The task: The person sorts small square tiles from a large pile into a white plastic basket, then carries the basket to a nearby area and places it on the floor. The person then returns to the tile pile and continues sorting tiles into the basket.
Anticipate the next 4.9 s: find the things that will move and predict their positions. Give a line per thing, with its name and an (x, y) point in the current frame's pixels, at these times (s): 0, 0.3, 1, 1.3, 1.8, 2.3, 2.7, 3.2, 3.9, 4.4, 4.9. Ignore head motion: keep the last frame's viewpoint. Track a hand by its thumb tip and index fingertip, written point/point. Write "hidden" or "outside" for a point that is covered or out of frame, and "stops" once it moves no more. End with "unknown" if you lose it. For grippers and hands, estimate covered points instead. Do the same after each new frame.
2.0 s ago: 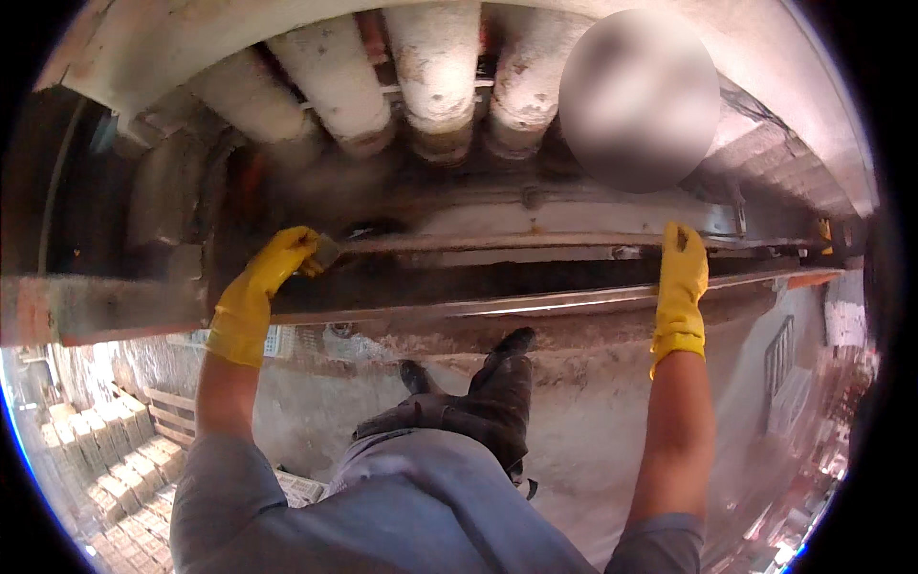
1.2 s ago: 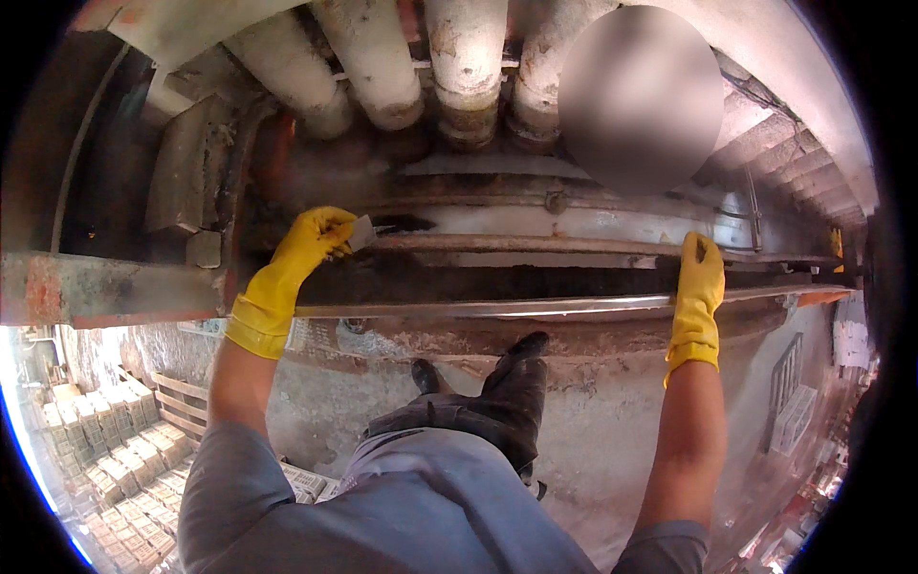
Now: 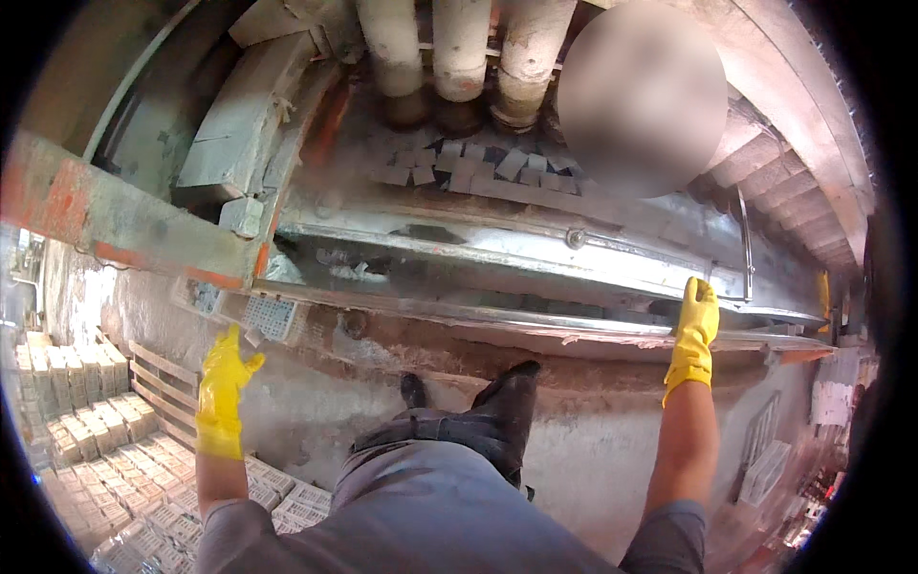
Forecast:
left hand: (264, 359)/(261, 336) (392, 326)/(411, 309) (440, 192)/(439, 180) (442, 193)/(437, 183) (441, 189)/(434, 181) (426, 183)/(425, 184) (373, 302)/(375, 298) (277, 358)/(276, 334) (316, 240)/(303, 235) (314, 245)/(301, 248) (315, 240)/(300, 244)
right hand: (693, 276)/(699, 280) (692, 288)/(696, 292) (693, 287)/(696, 292) (692, 288)/(697, 293) (691, 283)/(695, 287) (690, 280)/(694, 283) (695, 283)/(699, 288) (696, 273)/(703, 277) (713, 262)/(722, 271) (700, 282)/(713, 292) (687, 303)/(699, 299)

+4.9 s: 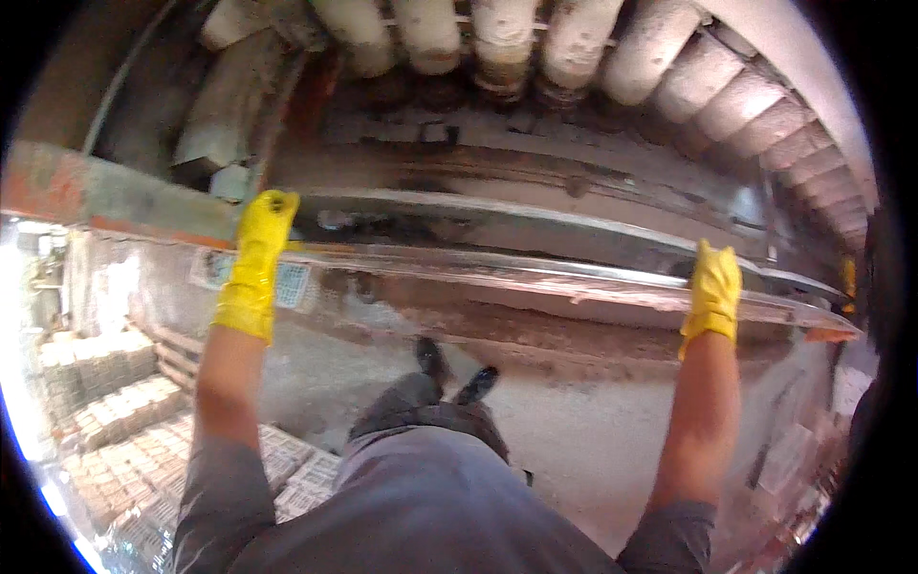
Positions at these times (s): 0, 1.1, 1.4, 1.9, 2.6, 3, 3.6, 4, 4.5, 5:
left hand: (296, 195)/(284, 201) (303, 183)/(291, 190) (301, 185)/(290, 190) (303, 184)/(292, 188) (302, 174)/(291, 182) (313, 182)/(302, 183) (330, 147)/(325, 137) unknown
right hand: (696, 253)/(711, 251) (709, 244)/(719, 257) (710, 240)/(720, 256) (710, 240)/(721, 257) (713, 230)/(723, 244) (574, 211)/(593, 199) (586, 194)/(604, 214) (582, 171)/(590, 181) (576, 166)/(575, 170) (563, 235)/(572, 242)

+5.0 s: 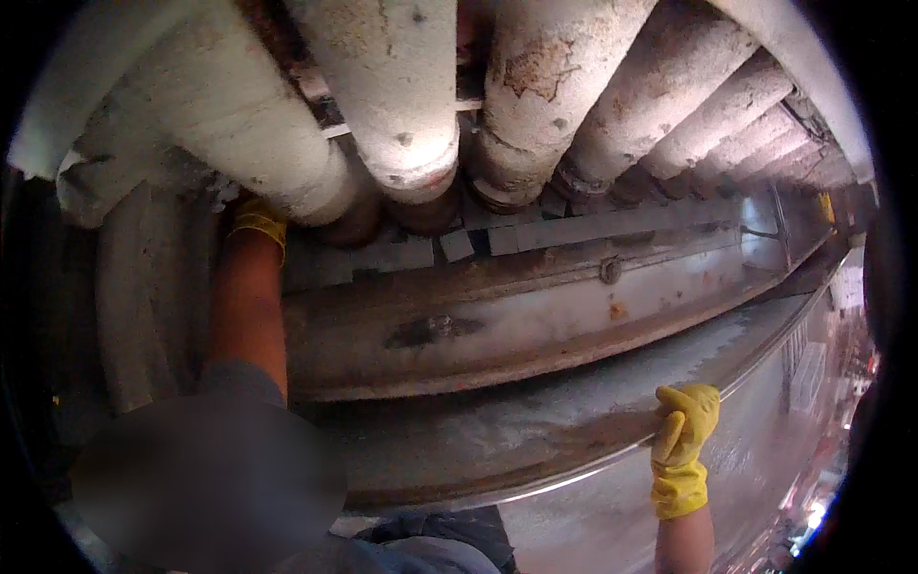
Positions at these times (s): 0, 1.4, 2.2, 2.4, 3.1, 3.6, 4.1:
small square grey tile: hidden hidden (362, 514) (351, 531) hidden hidden hidden
right hand: (669, 410)/(664, 396) (658, 448)/(657, 435) (670, 357)/(665, 343) (670, 342)/(674, 320) (670, 340)/(668, 329) (721, 317)/(729, 284) (732, 288)/(756, 258)

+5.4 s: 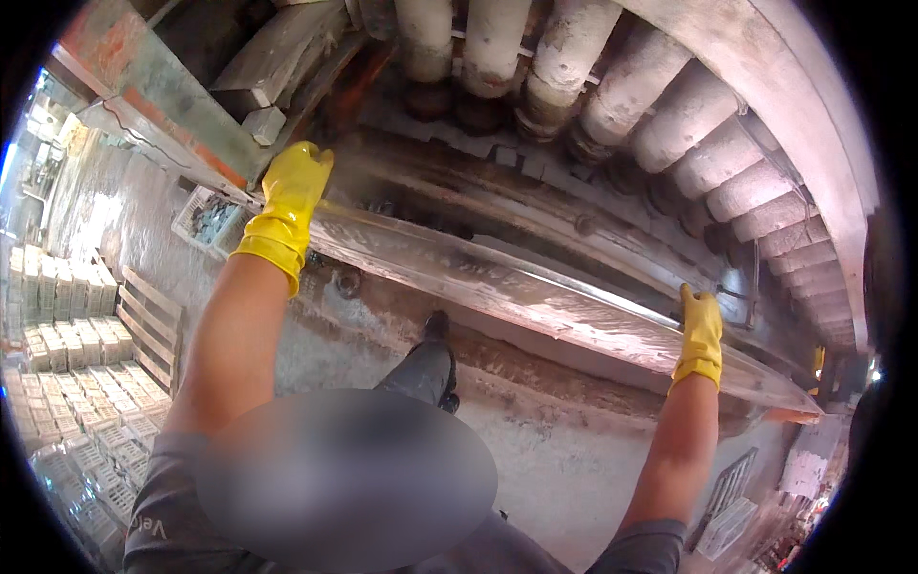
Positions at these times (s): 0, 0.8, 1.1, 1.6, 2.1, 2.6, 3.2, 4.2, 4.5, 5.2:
left hand: (327, 151)/(311, 150) (327, 171)/(313, 168) (325, 174)/(311, 167) (323, 184)/(311, 183) (313, 181)/(301, 180) (314, 184)/(307, 181) (331, 176)/(316, 175) (327, 159)/(311, 159) stops
right hand: (684, 285)/(688, 304) (681, 311)/(683, 327) (678, 323)/(683, 335) (674, 324)/(680, 336) (673, 318)/(675, 328) (673, 314)/(674, 326) (681, 309)/(682, 322) (675, 290)/(684, 300) (675, 279)/(681, 292) (685, 282)/(688, 291)

